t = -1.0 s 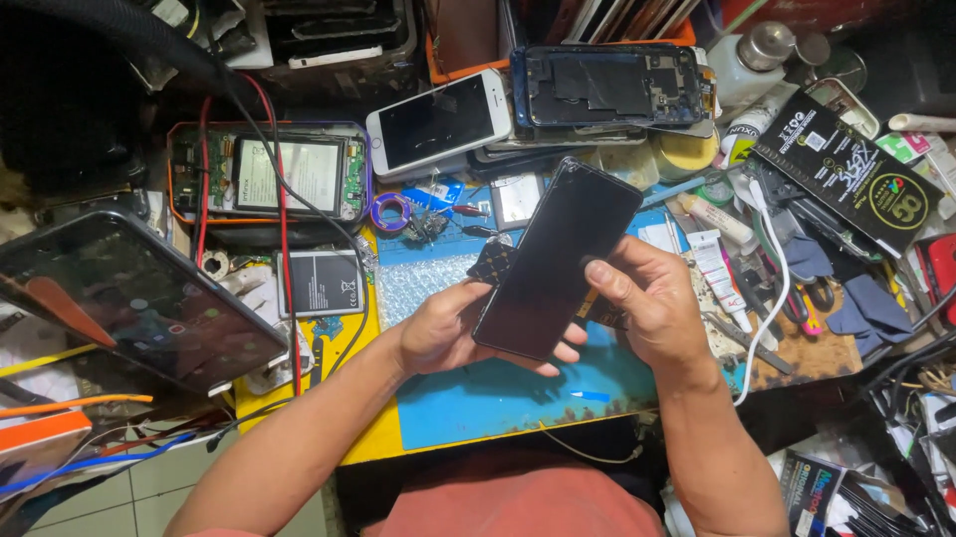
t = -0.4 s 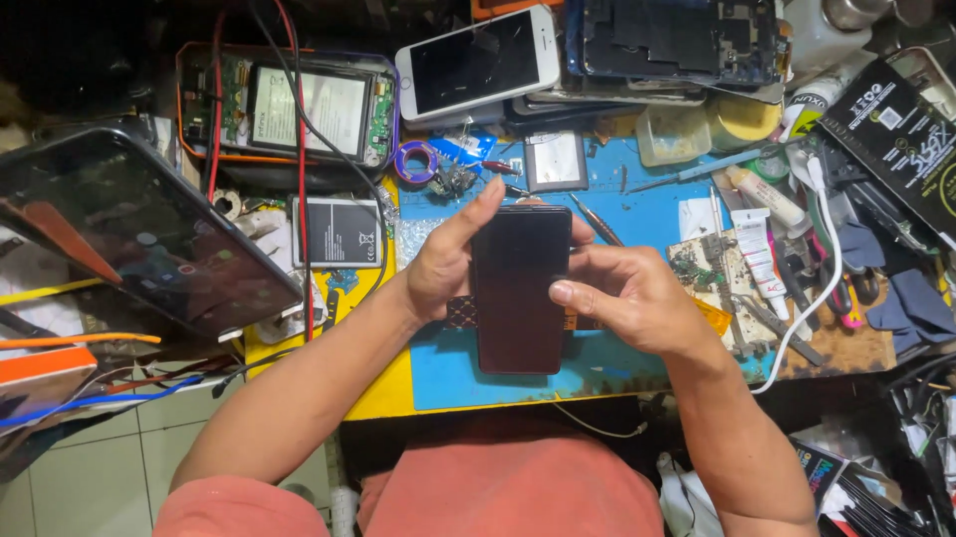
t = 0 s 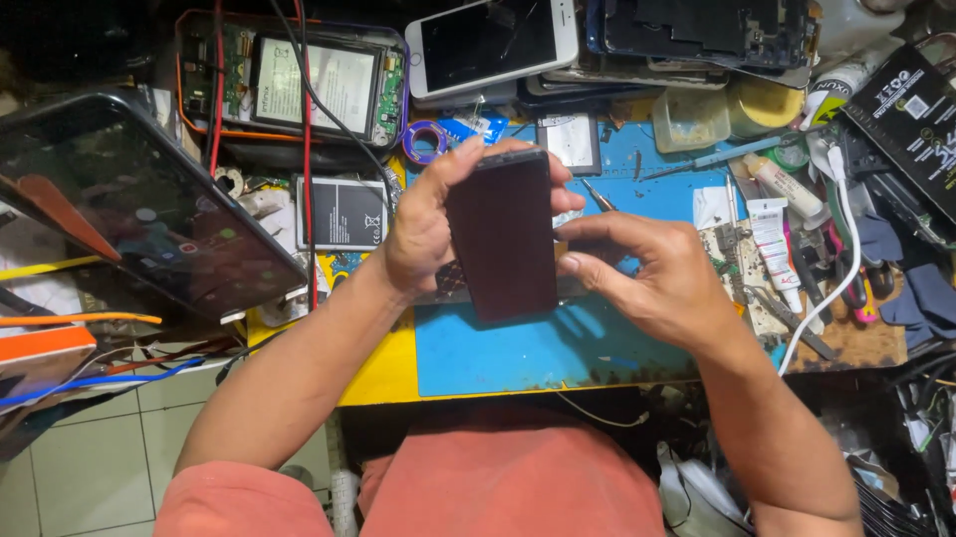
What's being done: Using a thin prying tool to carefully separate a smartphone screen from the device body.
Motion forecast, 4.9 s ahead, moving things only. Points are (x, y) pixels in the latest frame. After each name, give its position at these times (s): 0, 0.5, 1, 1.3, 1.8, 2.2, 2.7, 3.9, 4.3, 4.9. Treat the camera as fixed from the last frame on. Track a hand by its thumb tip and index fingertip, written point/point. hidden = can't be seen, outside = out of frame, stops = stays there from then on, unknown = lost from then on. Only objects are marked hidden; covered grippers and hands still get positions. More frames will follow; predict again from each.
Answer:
black smartphone: (503, 236) (480, 208) (473, 197) (470, 189) (461, 182) (471, 186) (483, 148) (488, 149) stops
thin dark patterned prying card: (454, 279) (546, 234) (587, 216) (610, 201) (634, 185) (634, 185) (634, 185) (613, 211) (592, 240) (588, 245)
left hand: (476, 140)/(557, 174) (441, 125)/(529, 138) (404, 90)/(518, 132) (388, 84)/(505, 115) (336, 102)/(466, 89) (349, 104)/(456, 92) (512, 160)/(472, 88) (534, 178)/(468, 92) stops
right hand: (566, 261)/(561, 237) (555, 228)/(545, 223) (629, 205)/(620, 207) (656, 176)/(661, 154) (483, 278)/(521, 163) (482, 275)/(503, 175) (547, 246)/(534, 183) (620, 224)/(610, 194) (590, 251)/(598, 228) (586, 259)/(592, 237)

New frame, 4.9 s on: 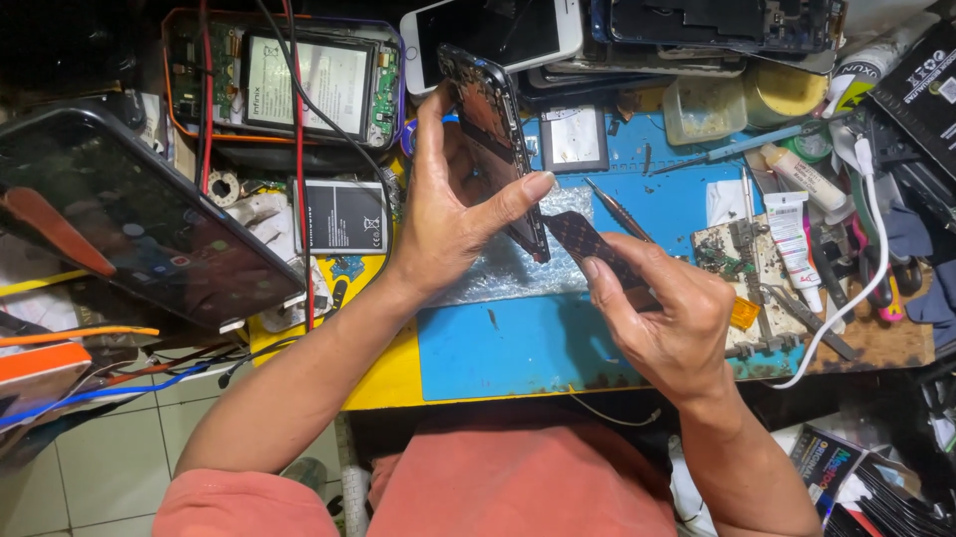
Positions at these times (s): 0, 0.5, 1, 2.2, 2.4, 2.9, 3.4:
thin dark patterned prying card: (595, 251) (576, 256) (618, 232) (583, 216) stops
left hand: (543, 185)/(468, 81) (544, 186)/(467, 80) (535, 176)/(463, 87) (523, 170)/(459, 100) (523, 170)/(459, 100) (519, 171)/(459, 105) (519, 176)/(459, 87)
right hand: (593, 263)/(600, 240) (579, 265)/(580, 244) (618, 245)/(627, 215) (548, 254)/(561, 230) (555, 255)/(569, 229) (562, 251)/(576, 249) (574, 254)/(572, 229)

